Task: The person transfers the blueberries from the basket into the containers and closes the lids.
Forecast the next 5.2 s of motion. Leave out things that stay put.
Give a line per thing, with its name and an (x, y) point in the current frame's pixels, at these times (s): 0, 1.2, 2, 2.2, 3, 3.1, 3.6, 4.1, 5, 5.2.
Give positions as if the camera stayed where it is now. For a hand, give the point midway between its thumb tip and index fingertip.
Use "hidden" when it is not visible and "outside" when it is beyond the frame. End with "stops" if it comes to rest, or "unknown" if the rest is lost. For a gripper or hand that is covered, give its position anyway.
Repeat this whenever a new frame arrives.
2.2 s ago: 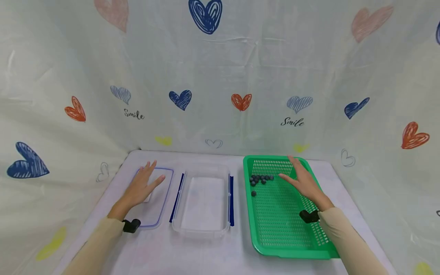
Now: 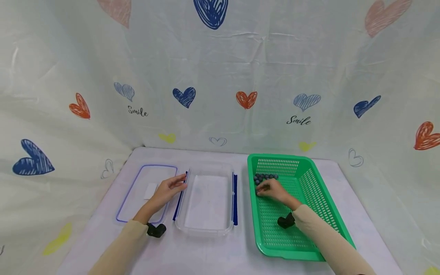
blueberry: (258, 193) (265, 172) (245, 161) (240, 163) (226, 166) (225, 166) (222, 181) stops
right hand: (256, 194) (264, 171) (245, 161) (239, 161) (227, 165) (226, 165) (228, 163) (240, 158) (259, 164) (261, 166)

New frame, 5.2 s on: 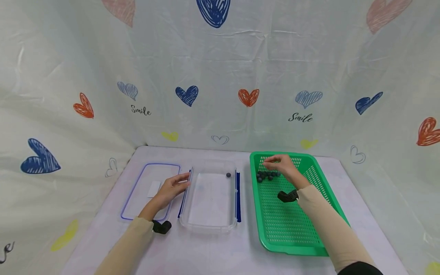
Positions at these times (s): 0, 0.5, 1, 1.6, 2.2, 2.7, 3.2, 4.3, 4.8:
blueberry: (270, 178) (270, 178) (270, 178) (270, 178) (270, 179) (273, 177) (274, 173) (265, 170) (255, 167)
right hand: (263, 163) (266, 168) (268, 173) (270, 178) (269, 179) (272, 176) (274, 172) (264, 168) (255, 166)

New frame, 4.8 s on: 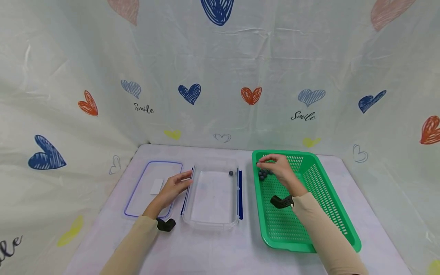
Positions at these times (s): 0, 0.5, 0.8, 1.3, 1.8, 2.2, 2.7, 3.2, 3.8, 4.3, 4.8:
blueberry: (258, 164) (246, 164) (241, 164) (232, 165) (225, 167) (217, 175) stops
right hand: (257, 164) (245, 165) (240, 164) (232, 165) (225, 167) (225, 167) (233, 162) (248, 158) (260, 161) (265, 166) (263, 174)

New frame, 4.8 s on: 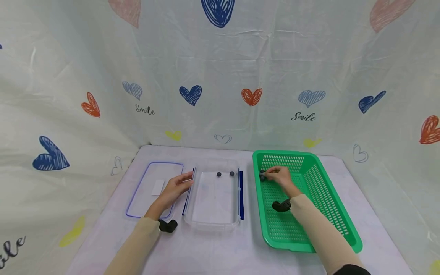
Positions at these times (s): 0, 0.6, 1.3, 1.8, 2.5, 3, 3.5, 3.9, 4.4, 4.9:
blueberry: (263, 178) (263, 178) (263, 179) (266, 178) (271, 174) (272, 170) (269, 165) (263, 162) (254, 163) (247, 164)
right hand: (264, 175) (264, 178) (263, 179) (266, 179) (270, 173) (272, 169) (269, 163) (263, 161) (254, 161) (247, 163)

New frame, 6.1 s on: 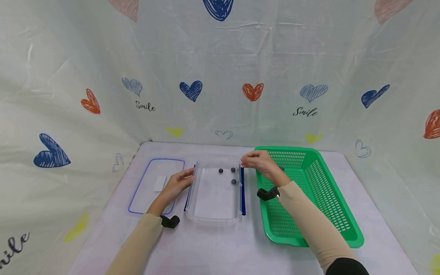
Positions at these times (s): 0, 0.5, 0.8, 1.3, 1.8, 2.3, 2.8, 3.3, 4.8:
right hand: (240, 159) (248, 157) (253, 156) (262, 156) (268, 159) (269, 166) (268, 170) (267, 171) (270, 168)

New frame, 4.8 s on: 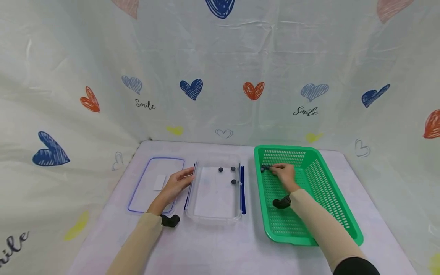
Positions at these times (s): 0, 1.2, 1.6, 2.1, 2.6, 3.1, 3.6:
blueberry: (270, 168) (270, 159) (267, 157) (259, 155) (249, 157) (242, 159) (238, 160)
right hand: (270, 167) (271, 157) (267, 155) (259, 154) (249, 155) (242, 158) (238, 159)

